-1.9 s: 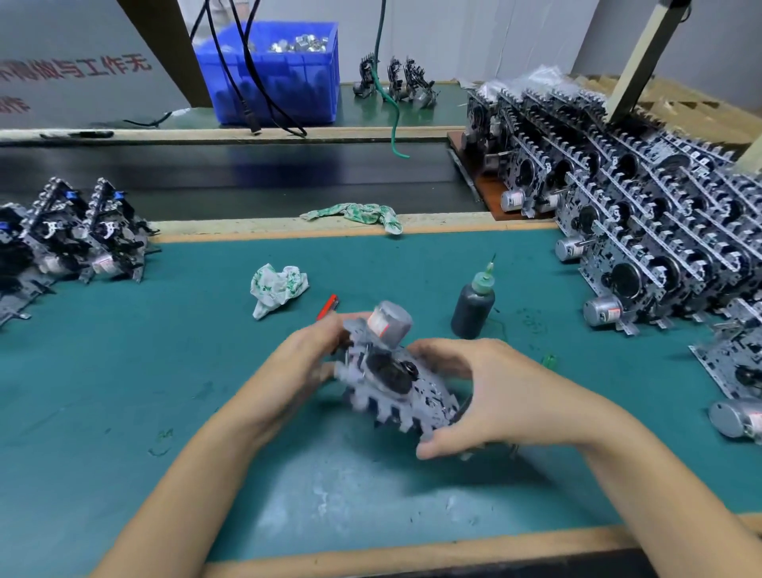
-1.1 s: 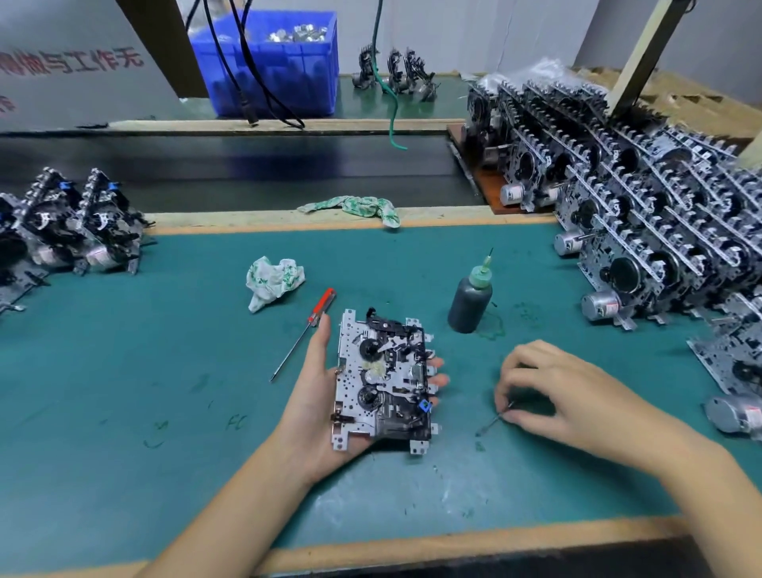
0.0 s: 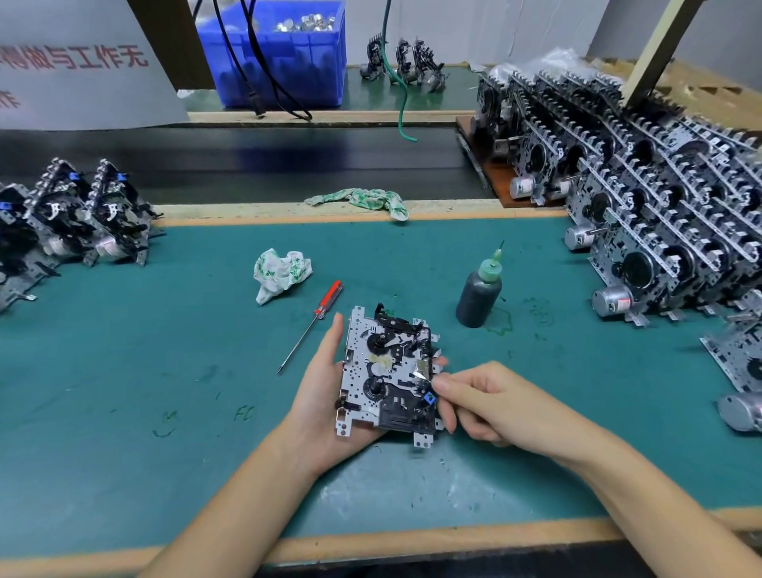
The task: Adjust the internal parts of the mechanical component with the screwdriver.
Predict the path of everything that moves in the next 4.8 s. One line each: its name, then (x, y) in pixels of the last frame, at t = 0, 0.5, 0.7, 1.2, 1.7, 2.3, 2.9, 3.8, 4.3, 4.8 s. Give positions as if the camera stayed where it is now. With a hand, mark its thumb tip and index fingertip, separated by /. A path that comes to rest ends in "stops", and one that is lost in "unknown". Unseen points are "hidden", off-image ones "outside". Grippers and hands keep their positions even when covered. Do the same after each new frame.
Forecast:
metal cassette mechanism with motor: (388, 375) (394, 375) (396, 376) (395, 375) (387, 373) (419, 400) (420, 379) (423, 381) (419, 382) (424, 388)
green-handled screwdriver: (458, 394) (502, 439) (506, 443) (497, 439) (484, 356) (499, 378) stops
left hand: (350, 311)/(428, 347) (361, 315)/(431, 351) (361, 315)/(430, 352) (361, 314)/(432, 351) (328, 301)/(427, 348) (370, 306)/(387, 386) (412, 437)/(345, 440) (414, 453)/(339, 435) (410, 438)/(342, 434) (399, 455)/(338, 441)
right hand: (429, 376)/(450, 427) (425, 380)/(476, 432) (426, 379)/(486, 424) (424, 377)/(486, 423) (480, 344)/(478, 370) (451, 434)/(494, 406) (446, 422)/(491, 411) (441, 417)/(492, 410) (441, 423)/(489, 417) (449, 422)/(498, 415)

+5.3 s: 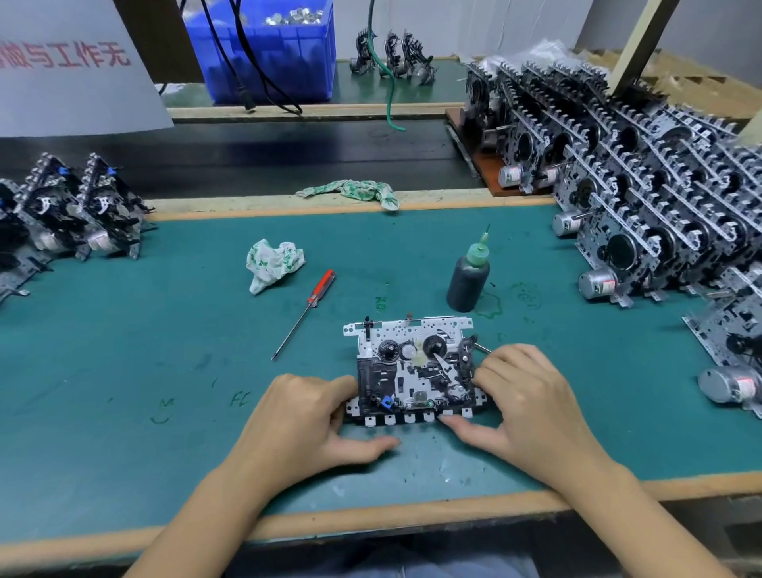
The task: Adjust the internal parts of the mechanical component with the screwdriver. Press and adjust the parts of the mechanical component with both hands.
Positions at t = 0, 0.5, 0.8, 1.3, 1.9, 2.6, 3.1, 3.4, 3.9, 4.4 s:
metal cassette mechanism with motor: (416, 369) (415, 370) (414, 370) (416, 371) (410, 350) (438, 336) stops
left hand: (393, 432)/(332, 422) (410, 436)/(335, 423) (410, 428)/(335, 417) (408, 426)/(332, 421) (373, 321)/(327, 379) (454, 306)/(457, 306) (451, 308)/(459, 303) (457, 307)/(462, 303) (454, 307)/(452, 302) (447, 308)/(446, 300)
right hand: (442, 403)/(487, 397) (439, 407)/(485, 401) (435, 412)/(483, 407) (440, 405)/(486, 404) (446, 311)/(484, 381) (433, 350)/(439, 318) (432, 352)/(438, 323) (432, 346)/(440, 320) (465, 313)/(473, 303) (466, 314)/(468, 298)

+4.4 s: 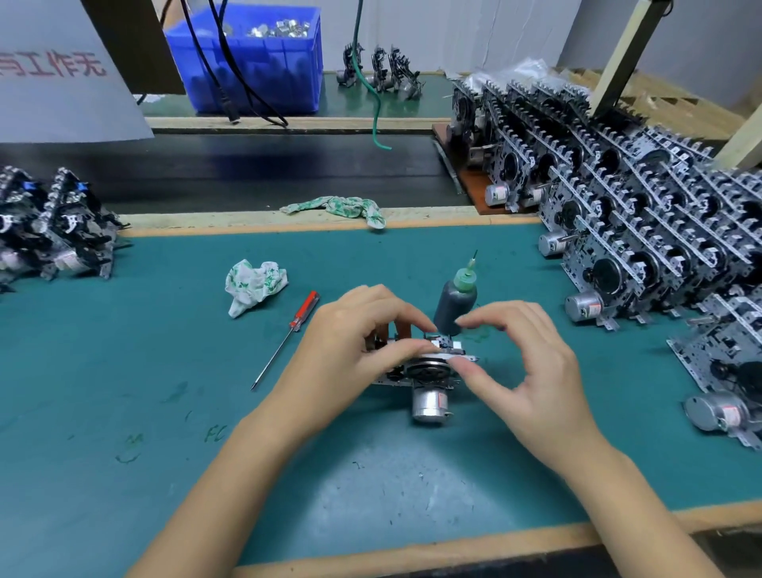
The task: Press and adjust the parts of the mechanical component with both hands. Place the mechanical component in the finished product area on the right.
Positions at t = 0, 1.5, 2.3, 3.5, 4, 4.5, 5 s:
metal cassette mechanism with motor: (423, 367) (367, 369) (357, 387) (525, 376) (536, 199) (529, 215) (545, 219)
left hand: (434, 341)/(433, 331) (332, 309)/(336, 315) (296, 354)/(305, 329) (483, 305)/(480, 310) (529, 134)/(525, 137) (530, 184)/(521, 156) (534, 204)/(535, 165)
right hand: (453, 347)/(456, 329) (344, 418)/(363, 413) (341, 452)/(339, 456) (539, 341)/(600, 358) (539, 151)/(561, 177) (536, 163)/(546, 177) (542, 165)/(561, 152)

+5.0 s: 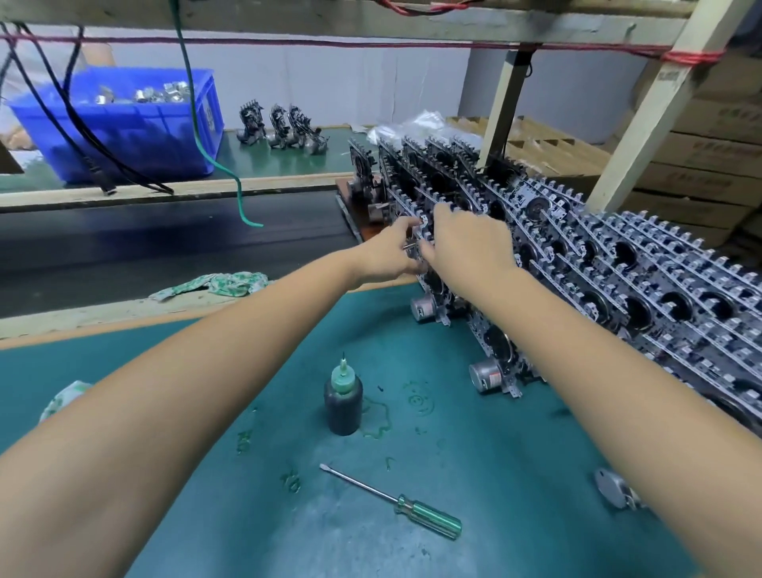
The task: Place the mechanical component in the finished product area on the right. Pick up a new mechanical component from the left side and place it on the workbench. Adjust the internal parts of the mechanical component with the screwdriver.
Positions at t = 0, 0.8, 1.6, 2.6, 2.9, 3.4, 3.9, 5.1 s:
metal cassette mechanism with motor: outside outside outside (275, 555) (276, 553) (277, 554) (276, 555) outside
left hand: (424, 267)/(422, 226) outside outside outside/(203, 473) outside/(224, 485) outside/(223, 476) outside/(233, 492) (53, 528)/(289, 466)
right hand: (424, 230)/(441, 215) outside outside (299, 555)/(316, 527) (325, 515)/(321, 512) (323, 515)/(321, 516) (341, 502)/(329, 502) outside

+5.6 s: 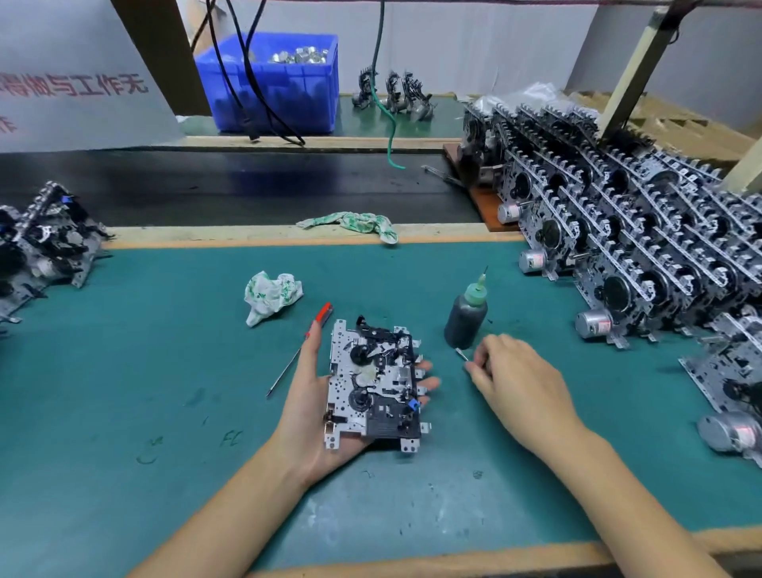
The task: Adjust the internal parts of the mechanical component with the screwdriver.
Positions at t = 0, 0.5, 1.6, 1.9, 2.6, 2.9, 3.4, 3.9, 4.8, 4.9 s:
metal cassette mechanism with motor: (375, 385) (375, 387) (379, 385) (382, 386) (381, 380) (377, 371) (375, 387) (391, 415) (384, 381) (383, 380)
green-handled screwdriver: (467, 360) (484, 433) (488, 435) (495, 433) (508, 442) (498, 420) (494, 402) stops
dark oil bottle with green nozzle: (466, 317) (466, 317) (466, 317) (466, 317) (466, 317) (466, 317) (466, 317) (466, 317) (531, 294) (535, 292)
left hand: (328, 316)/(416, 353) (345, 325)/(414, 356) (346, 328)/(413, 357) (350, 328)/(411, 353) (346, 333)/(407, 350) (325, 328)/(403, 346) (349, 339)/(406, 354) (401, 362)/(434, 392) (372, 322)/(432, 363) (374, 324)/(433, 364)
right hand: (462, 360)/(477, 363) (407, 381)/(432, 436) (405, 385)/(462, 437) (406, 386)/(471, 426) (428, 369)/(463, 427) (454, 366)/(464, 398) (463, 356)/(440, 380) (447, 440)/(438, 383) (521, 299)/(540, 265) (512, 297)/(529, 270)

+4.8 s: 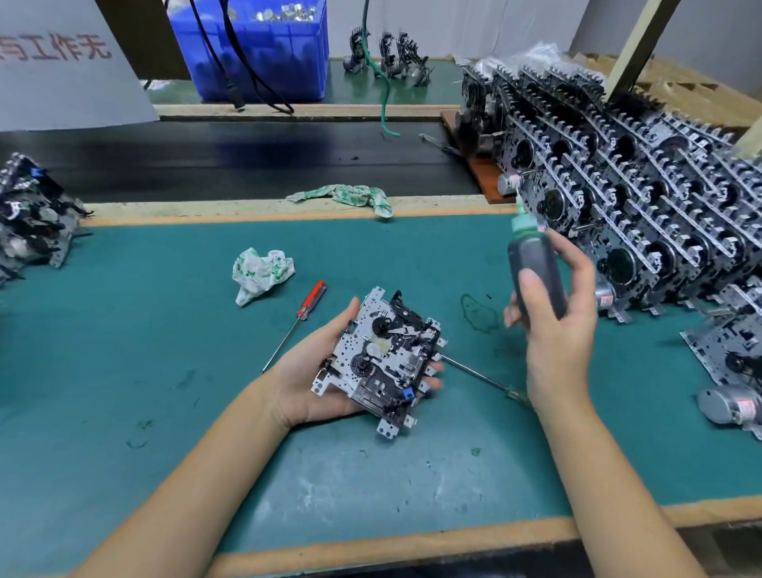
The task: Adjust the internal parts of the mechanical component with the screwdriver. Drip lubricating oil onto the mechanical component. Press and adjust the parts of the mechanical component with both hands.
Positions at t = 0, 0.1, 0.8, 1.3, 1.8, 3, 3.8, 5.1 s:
metal cassette mechanism with motor: (381, 360) (380, 359) (379, 361) (379, 361) (379, 360) (380, 370) (392, 381) (396, 377)
dark oil bottle with green nozzle: (535, 267) (538, 265) (516, 318) (506, 320) (505, 320) (483, 302) stops
left hand: (367, 300)/(430, 340) (370, 301)/(431, 342) (369, 301)/(430, 338) (371, 301)/(430, 338) (368, 302)/(429, 338) (383, 302)/(420, 345) (403, 459)/(332, 439) (398, 448)/(326, 435)
right hand: (524, 273)/(544, 237) (514, 271)/(532, 242) (531, 286)/(530, 313) (512, 285)/(510, 312) (510, 282)/(508, 309) (427, 391)/(438, 321) (430, 417)/(477, 408) (424, 421)/(473, 412)

